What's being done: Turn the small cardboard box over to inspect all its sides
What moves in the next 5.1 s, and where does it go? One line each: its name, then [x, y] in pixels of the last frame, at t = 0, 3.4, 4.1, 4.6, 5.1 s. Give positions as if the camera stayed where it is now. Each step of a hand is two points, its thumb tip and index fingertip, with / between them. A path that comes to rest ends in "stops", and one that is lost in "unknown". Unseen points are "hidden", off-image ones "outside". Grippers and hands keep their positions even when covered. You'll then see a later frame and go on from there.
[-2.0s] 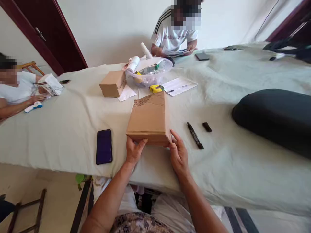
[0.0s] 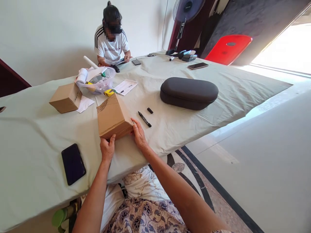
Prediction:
left hand: [114, 134]/[109, 132] [116, 152]/[116, 148] [115, 130]/[101, 124] [109, 139]/[103, 134] [108, 143]/[102, 134]
right hand: [134, 124]/[130, 119] [136, 123]/[131, 118] [129, 131]/[127, 121] [125, 132]/[123, 126] [126, 135]/[123, 123]

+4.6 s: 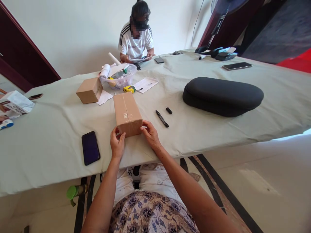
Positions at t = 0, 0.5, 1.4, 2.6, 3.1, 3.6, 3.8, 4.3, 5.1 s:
brown cardboard box with black scribbles: [127, 115] [127, 113] [125, 113] [131, 111] [131, 110] [127, 114] [126, 116] [128, 121] [129, 122]

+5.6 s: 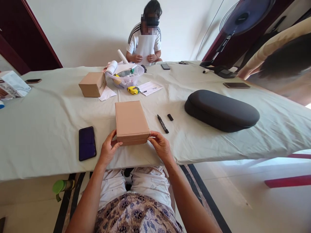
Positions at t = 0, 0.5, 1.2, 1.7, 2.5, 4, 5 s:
left hand: [121, 141]/[117, 130] [119, 142]/[117, 133] [128, 142]/[117, 138] [125, 139]/[118, 137] [116, 140]/[107, 130] [130, 129]/[130, 123] [129, 130]/[130, 123]
right hand: [148, 138]/[148, 135] [146, 142]/[146, 141] [137, 142]/[144, 137] [140, 139]/[144, 139] [135, 144]/[135, 146] [137, 127]/[141, 127] [145, 140]/[145, 141]

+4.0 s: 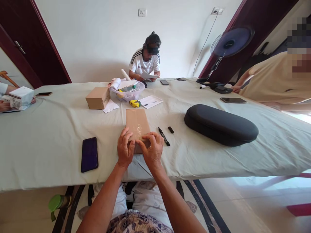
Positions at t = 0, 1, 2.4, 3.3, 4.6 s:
left hand: [132, 140]/[132, 134] [132, 141]/[133, 135] [118, 141]/[113, 134] [122, 145]/[120, 135] [127, 141]/[118, 136]
right hand: [139, 139]/[143, 138] [147, 153]/[147, 153] [133, 164]/[129, 158] [150, 139]/[153, 133] [154, 138]/[157, 132]

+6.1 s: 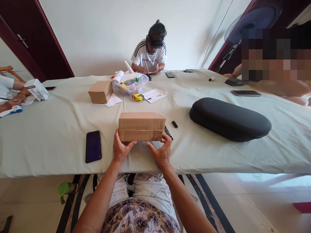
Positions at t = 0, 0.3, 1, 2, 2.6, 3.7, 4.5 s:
brown cardboard box with black scribbles: [142, 127] [141, 127] [140, 128] [139, 128] [141, 130] [139, 127] [136, 125]
left hand: [135, 141]/[117, 128] [134, 141]/[117, 129] [131, 140]/[115, 129] [126, 139]/[115, 129] [120, 140]/[118, 131] [128, 139]/[115, 128] [119, 136]/[111, 130]
right hand: [147, 142]/[161, 134] [145, 140]/[160, 134] [156, 140]/[159, 137] [155, 141]/[159, 137] [158, 141]/[161, 137] [152, 140]/[162, 132] [159, 140]/[158, 136]

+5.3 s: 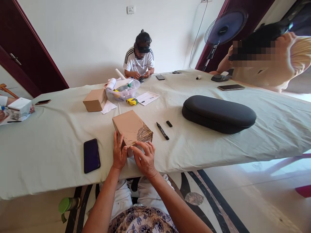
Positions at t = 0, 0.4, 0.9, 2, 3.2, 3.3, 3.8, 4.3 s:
left hand: [126, 146]/[122, 134] [125, 146]/[123, 135] [120, 144]/[120, 134] [124, 145]/[119, 136] [125, 145]/[124, 137] [123, 144]/[123, 136] [126, 143]/[119, 133] [128, 144]/[123, 141]
right hand: [137, 150]/[131, 147] [129, 144]/[128, 143] [147, 140]/[144, 139] [152, 130]/[149, 128] [151, 141]/[147, 138] [152, 140]/[149, 137] [151, 140]/[149, 136] [148, 142]/[147, 140]

